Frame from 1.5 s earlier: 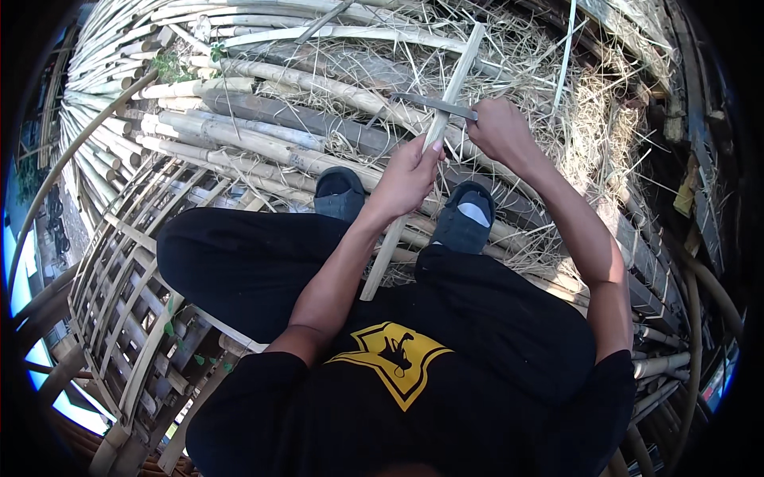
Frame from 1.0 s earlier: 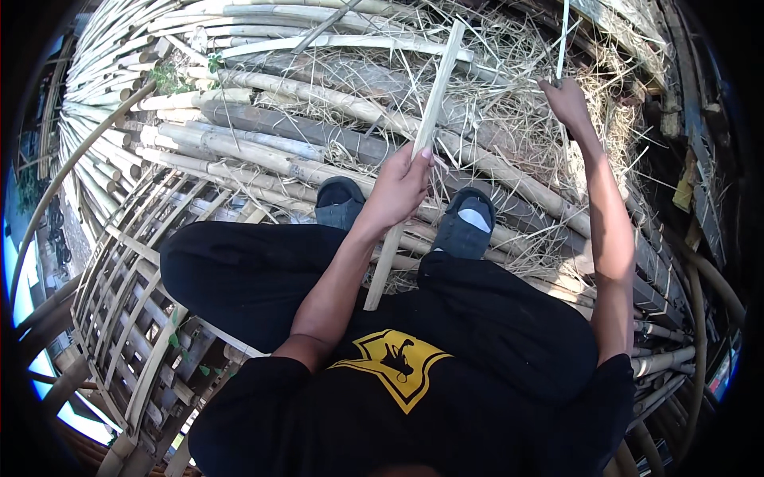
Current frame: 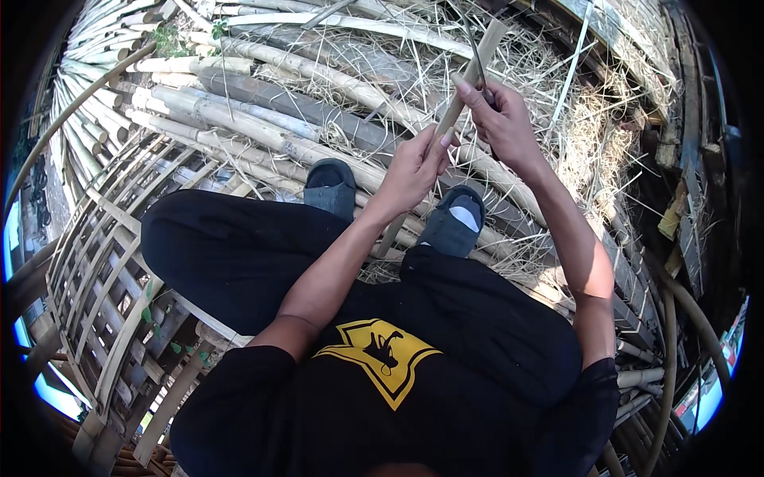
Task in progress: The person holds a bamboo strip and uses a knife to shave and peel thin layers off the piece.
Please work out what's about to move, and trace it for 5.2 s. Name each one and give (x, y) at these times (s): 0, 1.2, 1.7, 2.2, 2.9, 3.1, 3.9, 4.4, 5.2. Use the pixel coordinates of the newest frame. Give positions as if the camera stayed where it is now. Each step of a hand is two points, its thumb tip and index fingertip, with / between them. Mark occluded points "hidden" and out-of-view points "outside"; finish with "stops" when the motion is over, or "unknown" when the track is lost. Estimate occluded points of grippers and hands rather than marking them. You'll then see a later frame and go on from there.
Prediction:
flat bamboo strip: (444, 129) (437, 136) (432, 131) (437, 137) (429, 128) (429, 125) (441, 135) (444, 144) (444, 141)
knife with dark handle: (481, 74) (617, 58) (458, 115) (511, 78) (474, 103) (460, 112) (517, 97) (506, 94) (537, 81)
left hand: (449, 138)/(454, 149) (442, 135)/(434, 145) (437, 139)/(429, 154) (440, 144)/(433, 158) (437, 136)/(430, 155) (435, 135)/(429, 154) (447, 144)/(439, 161) stops
right hand: (461, 85)/(459, 104) (614, 66)/(601, 76) (466, 120)/(481, 123) (515, 84)/(530, 90) (473, 111)/(485, 123) (458, 120)/(473, 133) (498, 113)/(522, 134) (511, 100)/(521, 106) (535, 91)/(540, 106)

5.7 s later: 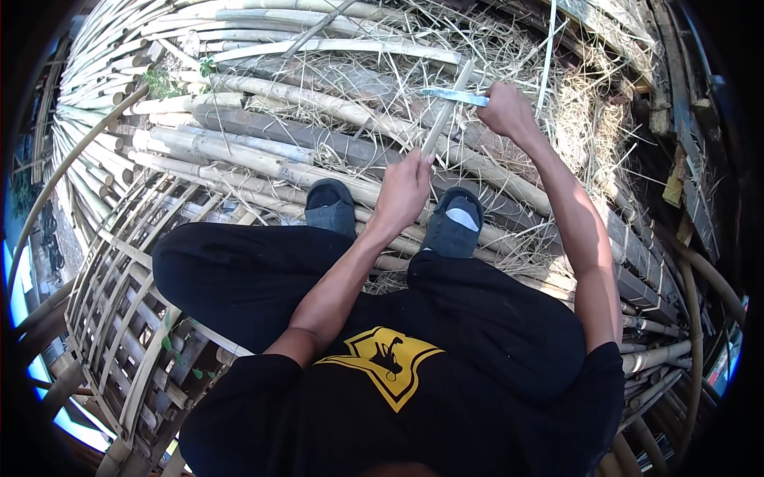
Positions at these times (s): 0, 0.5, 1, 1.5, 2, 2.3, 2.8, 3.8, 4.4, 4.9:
knife with dark handle: (472, 99) (489, 95) (451, 120) (555, 76) (464, 102) (591, 66) (485, 86) (567, 70) (472, 93) (474, 112)
right hand: (486, 103)/(495, 108) (493, 107)/(502, 118) (463, 122)/(470, 120) (539, 85)/(546, 103) (483, 105)/(493, 107) (580, 75)/(585, 92) (504, 101)/(512, 102) (550, 71)/(557, 93) (483, 90)/(492, 97) (477, 117)/(483, 126)

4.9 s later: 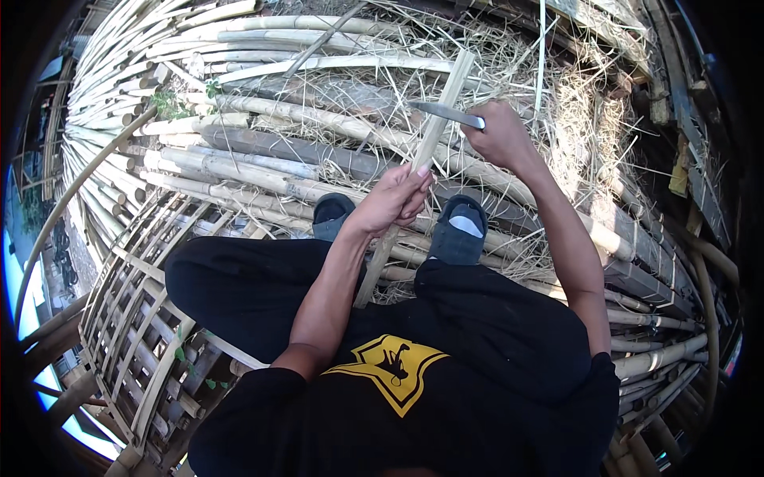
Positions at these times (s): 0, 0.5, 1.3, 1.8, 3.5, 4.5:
flat bamboo strip: (421, 161) (422, 169) (415, 164) (417, 164) (406, 156) (404, 144)
knife with dark handle: (464, 118) (600, 50) (554, 72) (446, 134) (547, 103) (433, 79)
left hand: (426, 166)/(423, 189) (427, 174)/(423, 198) (416, 165)/(416, 191) (419, 170)/(417, 196) (415, 156)/(420, 179) (422, 149)/(424, 159)
right hand: (467, 123)/(475, 132) (580, 47)/(583, 67) (535, 75)/(539, 95) (452, 131)/(458, 133) (507, 90)/(502, 104) (433, 91)/(457, 103)

